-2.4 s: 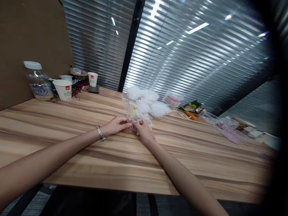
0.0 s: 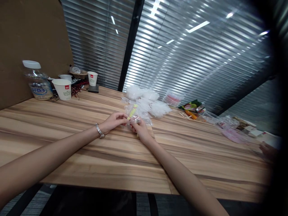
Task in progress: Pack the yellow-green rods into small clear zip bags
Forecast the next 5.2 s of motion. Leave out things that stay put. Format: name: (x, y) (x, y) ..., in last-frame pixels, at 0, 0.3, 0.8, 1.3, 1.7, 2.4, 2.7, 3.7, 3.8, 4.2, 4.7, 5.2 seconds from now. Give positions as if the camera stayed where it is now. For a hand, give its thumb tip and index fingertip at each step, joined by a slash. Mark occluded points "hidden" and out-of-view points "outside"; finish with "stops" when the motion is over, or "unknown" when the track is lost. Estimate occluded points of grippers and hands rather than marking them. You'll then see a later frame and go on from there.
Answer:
small clear zip bag: (133, 114) (132, 113) (126, 108) (122, 105) (121, 105) (125, 108) (125, 108) (124, 110) (124, 110) (122, 109) (123, 111) (124, 111)
yellow-green rod: (132, 112) (132, 112) (127, 105) (122, 104) (121, 103) (125, 106) (125, 106) (123, 107) (123, 107) (122, 107) (122, 109) (123, 110)
yellow-green rod: hidden hidden (137, 128) (137, 128) (134, 115) (134, 113) (133, 113) (130, 116) (130, 116) (129, 115) stops
left hand: (130, 121)/(129, 121) (130, 120)/(128, 121) (126, 115)/(124, 117) (124, 112)/(121, 115) (123, 111)/(120, 113) (126, 114)/(123, 117) (126, 115)/(125, 117) (125, 117)/(124, 121) (125, 117)/(124, 121) (126, 113)/(126, 117) (127, 117)/(124, 122) (127, 115)/(128, 113)
right hand: (131, 120)/(133, 122) (131, 120)/(132, 122) (135, 119)/(132, 119) (137, 121)/(134, 118) (141, 116)/(142, 114) (140, 116)/(140, 115) (139, 116)/(140, 115) (134, 119)/(135, 117) (134, 119)/(133, 116) (133, 119)/(132, 116) (133, 119)/(132, 117) (132, 119)/(135, 115)

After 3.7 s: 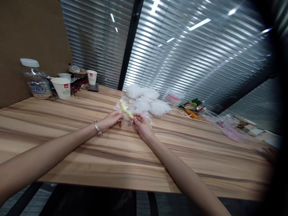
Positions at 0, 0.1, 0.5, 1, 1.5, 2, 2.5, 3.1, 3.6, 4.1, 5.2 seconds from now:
small clear zip bag: (123, 109) (123, 109) (121, 107) (123, 110) (124, 110) (125, 114) (126, 116) (126, 115) (126, 115) (127, 117) (126, 119)
yellow-green rod: (123, 106) (123, 106) (122, 106) (122, 108) (123, 109) (124, 114) (125, 117) (124, 116) (126, 116) (125, 117) (125, 119)
left hand: (125, 116)/(123, 120) (125, 115)/(123, 120) (125, 112)/(126, 116) (127, 116)/(123, 121) (127, 113)/(128, 112) (128, 115)/(126, 106) (128, 118)/(128, 110) (125, 115)/(126, 107) (124, 115)/(127, 108) (125, 117)/(127, 109) (127, 118)/(128, 111)
right hand: (134, 118)/(134, 116) (134, 118)/(133, 114) (133, 117)/(131, 115) (132, 118)/(132, 116) (132, 118)/(135, 114) (137, 115)/(135, 116) (138, 115)/(135, 117) (131, 119)/(131, 116) (133, 117)/(131, 117) (135, 116)/(133, 119) (133, 117)/(132, 122)

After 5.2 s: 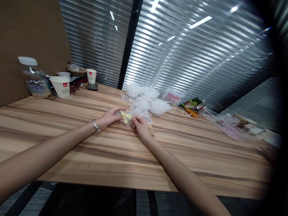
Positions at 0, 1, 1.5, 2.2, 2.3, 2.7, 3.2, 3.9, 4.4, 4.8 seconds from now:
yellow-green rod: (125, 118) (125, 115) (127, 116) (126, 118) (126, 118) (124, 117) (124, 111) (124, 116) stops
left hand: (126, 118)/(128, 110) (125, 117)/(128, 105) (125, 116)/(128, 108) (127, 118)/(129, 111) (127, 118)/(129, 110) (127, 120)/(129, 111) (123, 110)/(124, 108) (124, 111)/(124, 110) stops
right hand: (132, 117)/(132, 121) (135, 115)/(135, 119) (135, 115)/(137, 120) (133, 117)/(131, 119) (132, 118)/(130, 118) (131, 119)/(129, 117) (132, 117)/(130, 111) (132, 117)/(132, 117) (130, 120)/(128, 118) (131, 123)/(127, 118)

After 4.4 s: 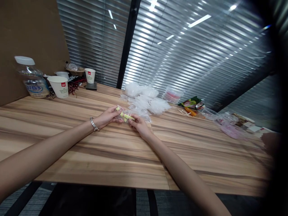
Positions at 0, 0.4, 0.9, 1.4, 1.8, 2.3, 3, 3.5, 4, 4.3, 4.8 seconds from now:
small clear zip bag: (124, 116) (126, 118) (126, 118) (125, 119) (126, 120) (126, 120) (125, 119) (124, 118) (123, 118) (124, 119) (122, 122)
yellow-green rod: (122, 115) (123, 116) (125, 116) (125, 118) (125, 119) (127, 121) (126, 119) (124, 118) (123, 117) (124, 119) (121, 124)
yellow-green rod: (128, 117) (130, 121) (132, 115) (130, 118) (130, 117) (128, 118) (126, 117) (125, 116) (123, 117) (124, 118) (123, 122)
left hand: (123, 111)/(124, 111) (124, 112)/(126, 111) (124, 113)/(126, 114) (125, 115)/(126, 115) (127, 119)/(128, 116) (127, 117)/(129, 116) (125, 114)/(127, 115) (124, 113)/(126, 114) (124, 114)/(126, 113) (125, 116)/(127, 114) (127, 117)/(127, 117)
right hand: (129, 119)/(128, 117) (130, 122)/(127, 118) (133, 117)/(128, 117) (135, 113)/(127, 115) (136, 113)/(130, 117) (137, 113)/(134, 115) (133, 115)/(132, 113) (131, 117)/(132, 110) (130, 118)/(128, 114) stops

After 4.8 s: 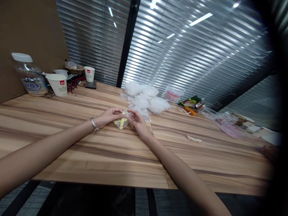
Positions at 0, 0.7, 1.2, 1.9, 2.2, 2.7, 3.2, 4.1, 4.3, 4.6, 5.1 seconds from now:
small clear zip bag: (122, 121) (121, 120) (128, 112) (126, 112) (125, 112) (124, 111) (122, 112) (126, 120) (126, 121) (126, 122) (125, 124)
yellow-green rod: (120, 123) (119, 122) (127, 111) (126, 111) (125, 111) (122, 111) (120, 112) (126, 122) (127, 123) (127, 124) (125, 125)
yellow-green rod: (122, 121) (121, 121) (127, 112) (126, 111) (124, 112) (124, 112) (124, 112) (125, 122) (125, 123) (126, 125) (124, 126)
left hand: (126, 116)/(127, 116) (125, 115)/(126, 114) (124, 112)/(125, 111) (123, 110)/(124, 108) (123, 110)/(123, 108) (126, 115)/(122, 104) (126, 117)/(123, 104) (126, 115)/(126, 116) (127, 116)/(125, 116) (127, 116)/(127, 118) (127, 117)/(126, 119)
right hand: (129, 118)/(127, 111) (128, 120)/(127, 111) (134, 115)/(137, 107) (131, 117)/(132, 108) (132, 117)/(132, 107) (129, 119)/(133, 106) (128, 119)/(135, 104) (134, 115)/(138, 105) (132, 115)/(134, 108) (131, 116)/(134, 109) (130, 117)/(133, 112)

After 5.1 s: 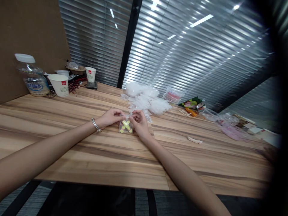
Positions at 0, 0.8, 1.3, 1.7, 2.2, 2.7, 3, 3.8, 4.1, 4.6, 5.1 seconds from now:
small clear zip bag: (126, 125) (124, 125) (126, 122) (127, 120) (126, 122) (129, 116) (128, 110) (127, 107) (125, 108) (127, 110) (125, 110)
yellow-green rod: (126, 126) (125, 126) (127, 124) (128, 122) (127, 124) (130, 115) (127, 110) (127, 107) (125, 109) (127, 111) (124, 109)
yellow-green rod: (125, 127) (123, 127) (125, 124) (126, 122) (124, 123) (128, 117) (129, 110) (126, 109) (126, 110) (128, 112) (125, 111)
left hand: (128, 118)/(126, 120) (128, 117)/(128, 120) (127, 114)/(126, 117) (126, 112)/(127, 115) (127, 114)/(128, 116) (129, 120)/(127, 121) (128, 115)/(127, 116) (128, 116)/(129, 107) (126, 112)/(127, 108) (128, 116)/(126, 106) (129, 116)/(130, 106)
right hand: (130, 117)/(134, 113) (130, 118)/(132, 112) (132, 116)/(135, 112) (135, 114)/(137, 112) (131, 117)/(132, 113) (136, 114)/(140, 109) (129, 117)/(130, 115) (128, 120)/(128, 115) (131, 117)/(132, 112) (132, 116)/(130, 115) (129, 120)/(126, 108)

